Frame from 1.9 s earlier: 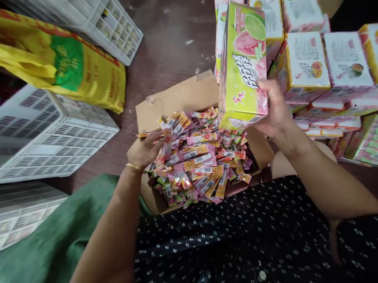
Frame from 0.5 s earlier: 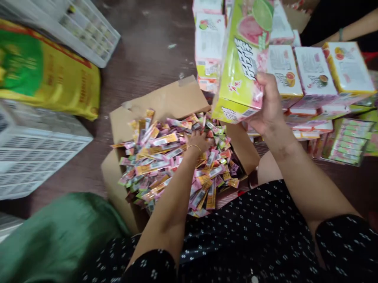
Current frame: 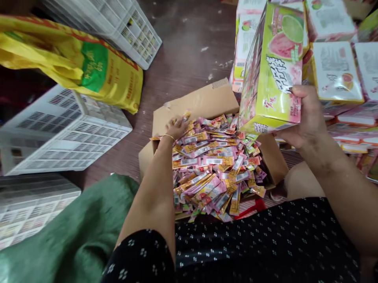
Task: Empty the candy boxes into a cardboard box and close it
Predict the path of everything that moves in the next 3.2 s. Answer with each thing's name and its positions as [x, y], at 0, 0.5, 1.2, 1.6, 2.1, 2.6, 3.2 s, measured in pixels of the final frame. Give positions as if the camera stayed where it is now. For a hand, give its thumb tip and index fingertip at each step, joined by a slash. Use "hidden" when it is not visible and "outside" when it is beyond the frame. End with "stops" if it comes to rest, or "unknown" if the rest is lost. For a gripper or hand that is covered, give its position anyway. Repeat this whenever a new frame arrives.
green and pink candy box: [274, 69] [259, 91] [264, 100] [253, 104] [264, 98] [272, 94] [282, 89]
pile of candy packets: [213, 167] [209, 164] [205, 151] [206, 155] [208, 155] [200, 158] [202, 157]
left hand: [190, 124]/[185, 119] [200, 132]/[188, 121] [215, 178]/[222, 168] [211, 189]/[216, 177] [192, 191]/[204, 184] [233, 179]/[239, 169] [240, 185]/[244, 166]
right hand: [292, 89]/[269, 93] [276, 91]/[253, 90] [282, 99]/[257, 105] [269, 104]/[249, 103] [278, 102]/[258, 106] unknown

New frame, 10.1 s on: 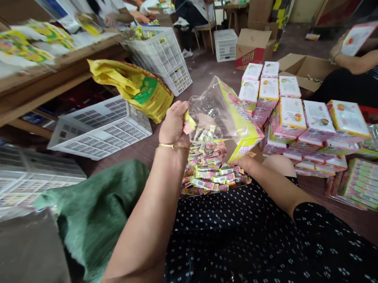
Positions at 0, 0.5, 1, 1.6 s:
green and pink candy box: [227, 119] [46, 194] hidden outside
pile of candy packets: [213, 169] [213, 169] [215, 162] [190, 175]

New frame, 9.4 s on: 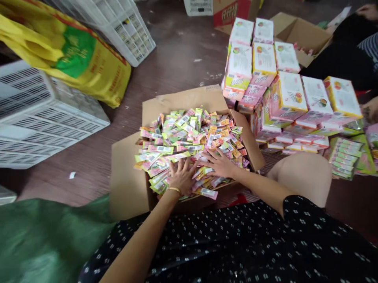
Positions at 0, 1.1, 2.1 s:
pile of candy packets: [190, 149] [195, 155] [193, 159]
left hand: [196, 177]/[198, 161] [209, 134]/[208, 124] [190, 124]/[188, 120]
right hand: [208, 174]/[200, 162] [209, 189]/[203, 187] [217, 175]/[225, 169]

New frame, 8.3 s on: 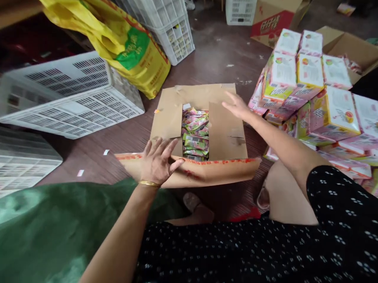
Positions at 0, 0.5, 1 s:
left hand: [181, 159]/[174, 142] [195, 148]/[191, 136] [194, 157]/[193, 148]
right hand: [216, 107]/[215, 97] [219, 105]/[223, 90] [223, 127]/[219, 126]

